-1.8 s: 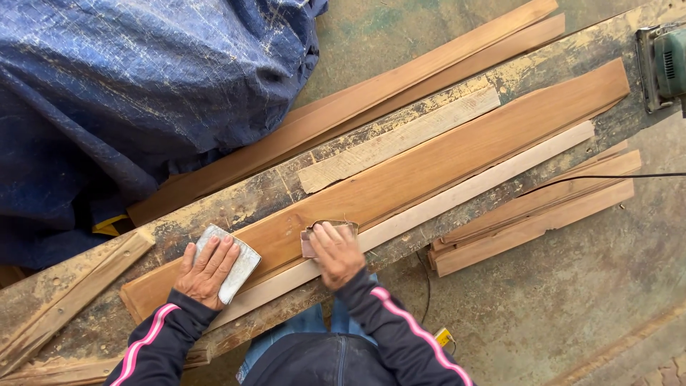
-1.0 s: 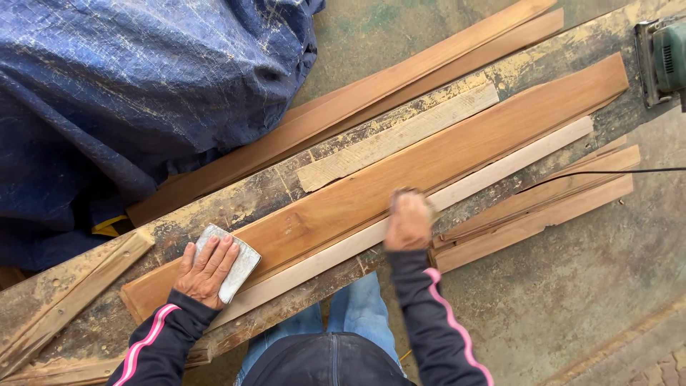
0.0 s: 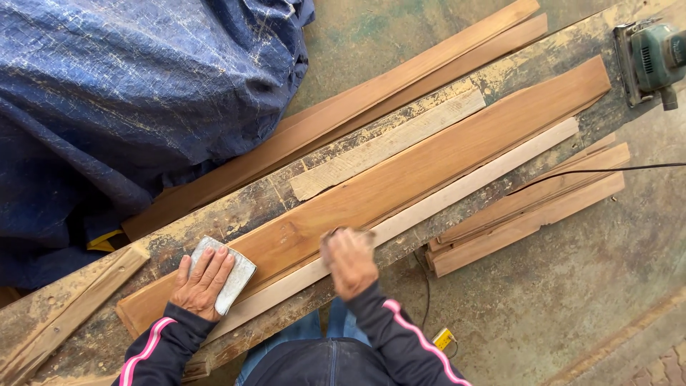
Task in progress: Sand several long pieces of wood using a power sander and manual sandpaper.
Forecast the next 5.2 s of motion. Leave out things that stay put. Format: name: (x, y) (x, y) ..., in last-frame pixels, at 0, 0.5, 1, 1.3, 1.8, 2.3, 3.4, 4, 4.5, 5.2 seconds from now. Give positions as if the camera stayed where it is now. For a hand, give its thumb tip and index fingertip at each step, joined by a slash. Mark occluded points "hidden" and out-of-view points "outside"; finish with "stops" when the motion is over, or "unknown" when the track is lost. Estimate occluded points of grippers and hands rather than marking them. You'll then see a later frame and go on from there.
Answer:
white-grey sanding sponge block: (222, 276) (224, 274) (225, 272) (225, 274) (226, 274) (225, 273) (222, 274) (369, 220) (396, 200) (388, 205)
folded reddish-brown sandpaper: (346, 244) (338, 247) (324, 220) (415, 166) (387, 174) (397, 179) (431, 196) (528, 145) (573, 103) (569, 88)
left hand: (232, 284)/(230, 256) (232, 286)/(231, 257) (233, 284)/(231, 255) (232, 284)/(230, 255) (231, 285)/(231, 256) (232, 285)/(232, 256) (229, 287)/(230, 257) (358, 232)/(380, 204) (386, 210)/(409, 184) (381, 217)/(400, 188)
right hand: (345, 250)/(346, 233) (337, 250)/(338, 231) (310, 236)/(312, 215) (385, 174)/(390, 170) (373, 181)/(372, 164) (383, 179)/(387, 184) (413, 200)/(415, 189) (501, 146)/(504, 142) (552, 112)/(554, 101) (553, 92)/(562, 82)

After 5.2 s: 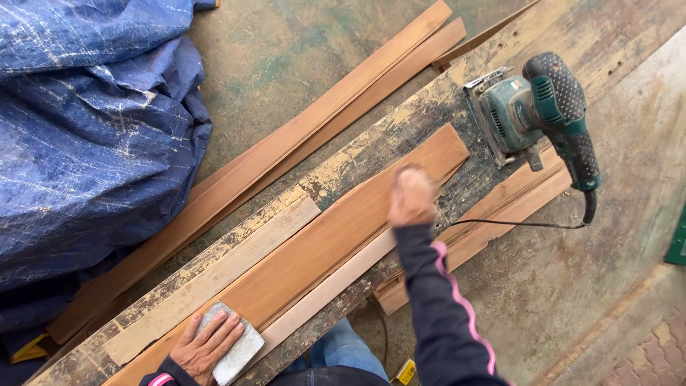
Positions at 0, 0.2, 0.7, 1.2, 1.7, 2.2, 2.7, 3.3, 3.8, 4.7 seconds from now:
white-grey sanding sponge block: (230, 342) (233, 341) (233, 342) (233, 343) (232, 341) (233, 339) (233, 341) (234, 340) (233, 344) (253, 322)
folded reddish-brown sandpaper: (412, 180) (370, 215) (355, 222) (317, 258) (320, 254) (290, 286) (336, 265) (348, 256) (305, 289) (452, 175)
left hand: (228, 353)/(241, 322) (230, 353)/(242, 323) (225, 354)/(241, 324) (220, 353)/(243, 323) (222, 351)/(243, 323) (223, 354)/(243, 322) (225, 353)/(243, 325) (224, 350)/(245, 322) (227, 356)/(242, 326) (255, 337)/(259, 303)
right hand: (397, 185)/(404, 174) (355, 221)/(357, 211) (341, 234)/(337, 219) (310, 258)/(310, 243) (315, 252)/(314, 238) (284, 286)/(282, 273) (341, 253)/(344, 241) (337, 261)/(336, 247) (299, 303)/(285, 292) (434, 181)/(442, 170)

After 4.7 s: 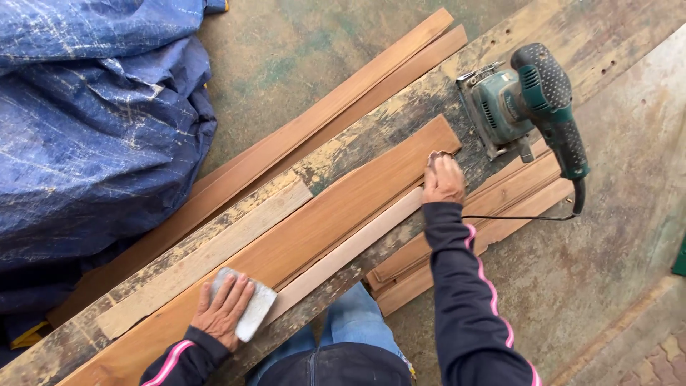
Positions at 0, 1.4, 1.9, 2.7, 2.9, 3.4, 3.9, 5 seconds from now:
white-grey sanding sponge block: (243, 303) (428, 175) (356, 211) (391, 186) (421, 164) (207, 301) stops
folded reddish-brown sandpaper: (442, 164) (508, 219) (508, 221) (509, 225) (506, 197) (275, 259) (309, 230) (312, 248)
left hand: (244, 319)/(249, 283) (418, 188)/(439, 161) (359, 222)/(365, 187) (386, 198)/(399, 170) (409, 181)/(423, 155) (213, 313)/(215, 281) (218, 315)/(219, 282) (219, 317)/(218, 283)
right hand: (424, 170)/(432, 159) (515, 220)/(511, 209) (514, 220)/(508, 210) (517, 223)/(512, 215) (509, 199)/(507, 188) (283, 256)/(278, 237) (296, 231)/(300, 217) (307, 259)/(302, 241)

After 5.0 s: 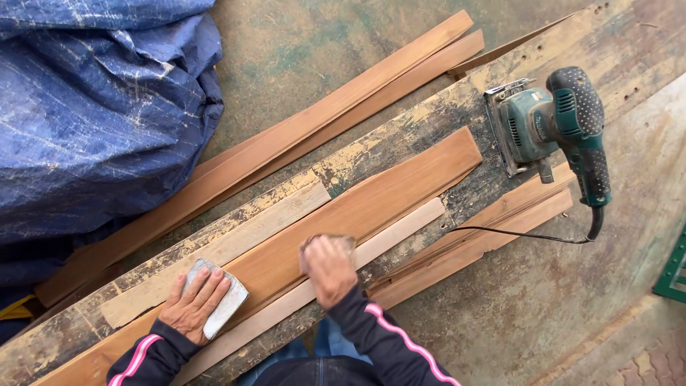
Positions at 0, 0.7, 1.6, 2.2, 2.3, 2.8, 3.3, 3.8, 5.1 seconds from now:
white-grey sanding sponge block: (214, 298) (213, 298) (213, 299) (214, 298) (214, 299) (215, 299) (215, 298) (213, 299) (105, 376)
folded reddish-brown sandpaper: (326, 252) (404, 195) (337, 234) (375, 194) (439, 156) (398, 177) (382, 191) (387, 190) (341, 223)
left hand: (224, 313)/(225, 279) (220, 312)/(223, 278) (218, 312)/(223, 279) (222, 311)/(225, 278) (221, 312)/(223, 279) (220, 313)/(226, 279) (223, 313)/(225, 279) (220, 313)/(224, 279) (128, 382)/(119, 355)
right hand: (320, 263)/(316, 244) (398, 202)/(392, 194) (328, 231)/(328, 221) (364, 203)/(361, 188) (427, 156)/(425, 153) (370, 192)/(368, 186) (387, 182)/(388, 172) (375, 195)/(369, 191) (325, 230)/(329, 215)

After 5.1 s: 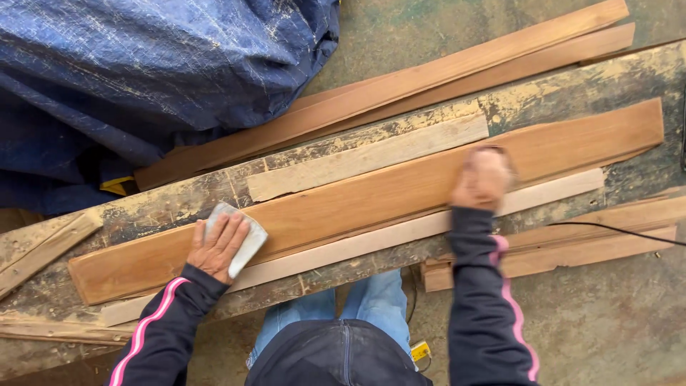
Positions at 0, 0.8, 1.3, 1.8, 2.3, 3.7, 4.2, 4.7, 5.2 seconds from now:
white-grey sanding sponge block: (235, 239) (232, 241) (231, 239) (292, 234) (566, 149) (627, 140) (469, 177) (462, 180) (470, 177)
folded reddish-brown sandpaper: (489, 164) (340, 230) (361, 232) (413, 212) (616, 185) outside (634, 152) (652, 144) (643, 154)
left hand: (248, 253)/(251, 224) (242, 252)/(243, 224) (239, 253)/(242, 225) (282, 245)/(302, 216) (545, 166)/(577, 141) (606, 152)/(648, 132) (460, 190)/(487, 164) (450, 192)/(480, 169) (459, 189)/(488, 165)
right hand: (466, 168)/(478, 152) (333, 242)/(328, 225) (350, 248)/(346, 231) (396, 222)/(400, 204) (595, 184)/(614, 176) outside (619, 150)/(633, 140) (621, 143)/(652, 134) (621, 149)/(643, 140)

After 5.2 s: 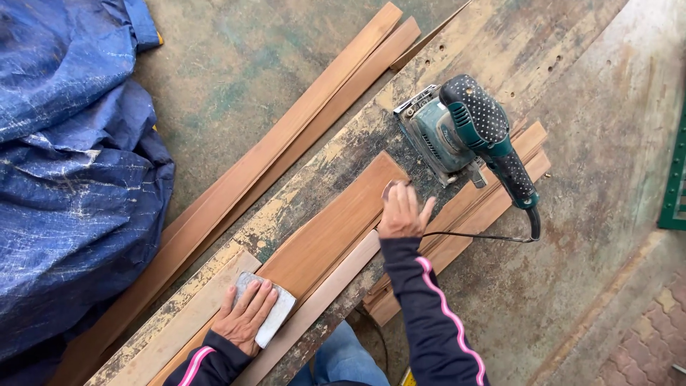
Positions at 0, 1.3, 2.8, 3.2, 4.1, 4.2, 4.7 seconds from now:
white-grey sanding sponge block: (264, 308) (263, 309) (237, 340) outside outside outside outside
folded reddish-brown sandpaper: (400, 195) (381, 215) (441, 318) (306, 301) (205, 382) (263, 336) (273, 369)
left hand: (263, 322)/(272, 289) (267, 323)/(272, 290) (231, 363)/(250, 317) outside outside outside outside
right hand: (384, 198)/(393, 186) (365, 219)/(372, 204) (445, 320)/(444, 306) (279, 311)/(283, 299) outside (245, 340)/(246, 332) (250, 384)/(252, 368)

